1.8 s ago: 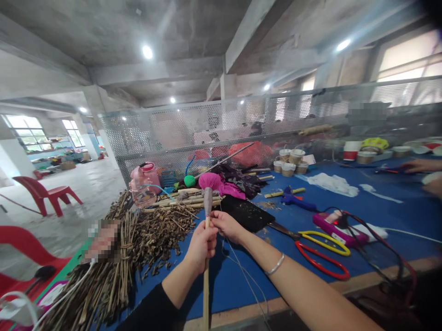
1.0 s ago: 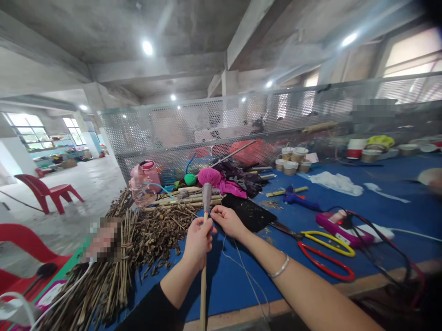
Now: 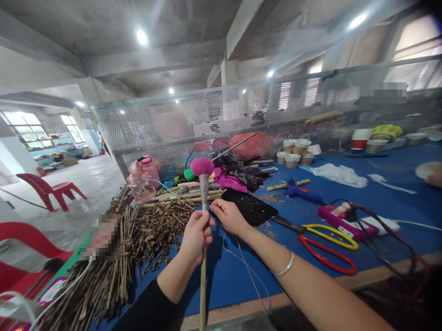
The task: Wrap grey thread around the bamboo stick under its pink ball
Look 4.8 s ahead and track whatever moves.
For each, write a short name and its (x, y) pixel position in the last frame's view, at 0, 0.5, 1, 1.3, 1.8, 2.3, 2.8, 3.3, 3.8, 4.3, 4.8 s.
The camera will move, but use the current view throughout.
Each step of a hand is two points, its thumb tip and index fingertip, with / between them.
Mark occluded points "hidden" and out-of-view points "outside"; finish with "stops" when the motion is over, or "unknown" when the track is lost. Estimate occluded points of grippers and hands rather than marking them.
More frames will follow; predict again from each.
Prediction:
left hand: (210, 211)/(207, 216) (207, 209)/(208, 214) (210, 210)/(213, 212) (209, 210)/(213, 213) (209, 211)/(214, 214) (211, 212)/(207, 217) (204, 208)/(210, 213) (208, 209)/(211, 212) (210, 209)/(208, 215) (210, 211)/(213, 213) (214, 214)/(218, 217)
right hand: (211, 206)/(212, 214) (212, 208)/(211, 212) (215, 204)/(211, 208) (217, 203)/(213, 205) (211, 206)/(210, 211) (212, 207)/(213, 212) (214, 205)/(215, 210) (215, 204)/(215, 210) (219, 200)/(217, 205) (213, 205)/(211, 207) (219, 210)/(212, 200)

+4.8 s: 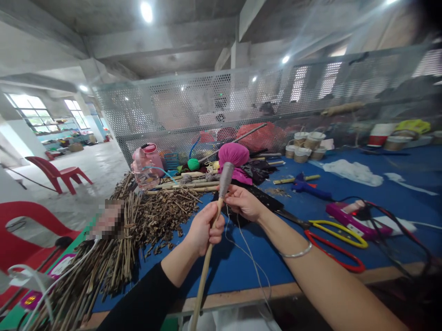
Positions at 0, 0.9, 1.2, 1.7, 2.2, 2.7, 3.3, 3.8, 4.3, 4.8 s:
bamboo stick with pink ball: (211, 235) (209, 236) (210, 235) (208, 244) (210, 245) (210, 240) (209, 235) (215, 230) (212, 232) (212, 234)
left hand: (219, 203)/(222, 207) (212, 192)/(215, 197) (210, 200)/(213, 204) (215, 203)/(211, 212) (220, 204)/(221, 216) (221, 205)/(218, 214) (224, 209)/(216, 213) (219, 203)/(223, 213) (219, 204)/(218, 214) (222, 207)/(219, 216)
right hand: (224, 200)/(217, 190) (218, 196)/(223, 199) (217, 198)/(224, 201) (215, 201)/(222, 205) (218, 196)/(215, 198) (218, 197)/(217, 200) (216, 198)/(219, 201) (216, 195)/(218, 202) (217, 199)/(216, 199) (215, 199)/(221, 202)

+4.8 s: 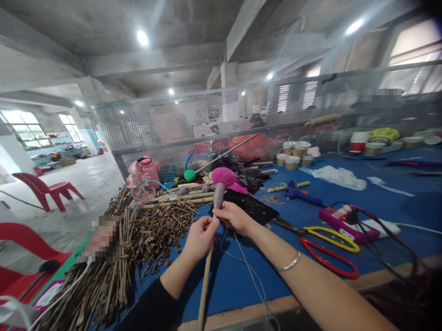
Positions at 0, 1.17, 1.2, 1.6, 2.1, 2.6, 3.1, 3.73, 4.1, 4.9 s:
bamboo stick with pink ball: (210, 247) (211, 245) (211, 244) (211, 243) (210, 243) (212, 251) (210, 259) (210, 248) (208, 255) (205, 259)
grey thread: (244, 263) (245, 262) (245, 261) (245, 262) (246, 263) (248, 267) (244, 264) (244, 261) (243, 257) (242, 254)
left hand: (218, 219)/(216, 228) (218, 219)/(216, 227) (218, 220)/(217, 227) (218, 220)/(218, 227) (216, 218)/(216, 226) (217, 217)/(221, 224) (217, 219)/(217, 231) (219, 220)/(216, 228) (215, 218)/(220, 225) (216, 216)/(211, 220)
right hand: (212, 211)/(218, 213) (217, 202)/(219, 210) (217, 201)/(220, 210) (211, 208)/(218, 216) (212, 206)/(215, 214) (214, 212)/(208, 213) (212, 214)/(211, 217) stops

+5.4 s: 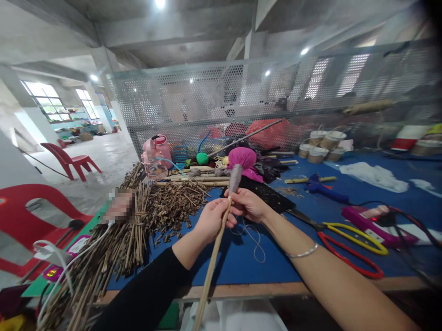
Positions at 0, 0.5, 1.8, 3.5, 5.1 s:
bamboo stick with pink ball: (218, 237) (203, 233) (196, 207) (196, 211) (196, 218)
grey thread: (251, 235) (236, 217) (251, 233) (251, 232) (257, 226)
left hand: (232, 198)/(234, 206) (211, 187)/(215, 191) (198, 179)/(202, 183) (197, 181)/(202, 185) (200, 182)/(204, 186)
right hand: (230, 194)/(226, 196) (229, 208)/(231, 203) (228, 158)/(228, 157) (270, 186)/(266, 186) (229, 128)/(229, 132)

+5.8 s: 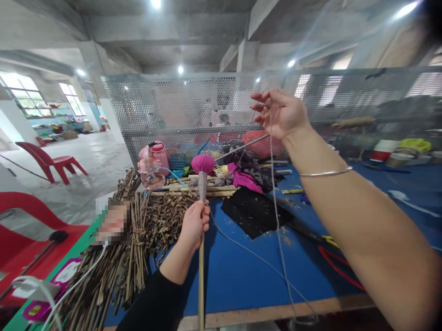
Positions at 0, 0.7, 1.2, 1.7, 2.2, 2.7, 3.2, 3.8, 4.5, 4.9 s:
bamboo stick with pink ball: (202, 241) (201, 259) (202, 267) (202, 265) (219, 229) (222, 257) (215, 247) (214, 256) (220, 252) (222, 249)
grey thread: (280, 241) (277, 273) (275, 293) (263, 301) (274, 308) (271, 294) (255, 268) (258, 270) stops
left hand: (205, 200)/(208, 202) (206, 201)/(208, 203) (210, 204)/(212, 206) (212, 203)/(215, 205) (224, 173)/(230, 177) (243, 201)/(245, 205) (224, 203)/(224, 211) (227, 210)/(230, 216) (233, 214)/(223, 211) (231, 210)/(232, 218)

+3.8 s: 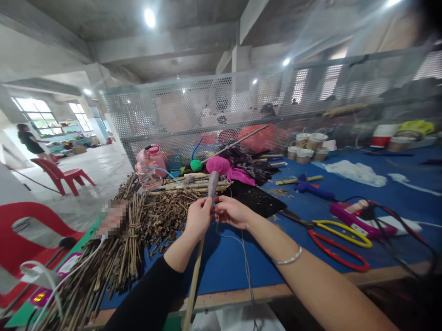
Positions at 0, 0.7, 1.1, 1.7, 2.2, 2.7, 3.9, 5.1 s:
bamboo stick with pink ball: (202, 242) (206, 237) (207, 234) (211, 237) stops
left hand: (213, 199)/(217, 205) (216, 200)/(209, 200) (215, 197)/(218, 206) (219, 200)/(220, 205) (221, 201)/(220, 210) (223, 203)/(221, 211) (221, 196)/(222, 185) (224, 178)/(217, 174)
right hand: (216, 212)/(212, 203) (213, 198)/(216, 202) (215, 196)/(212, 195) (216, 197)/(214, 198) (217, 195)/(217, 198) (216, 195)/(220, 201) (213, 201)/(220, 204) (211, 206)/(214, 207)

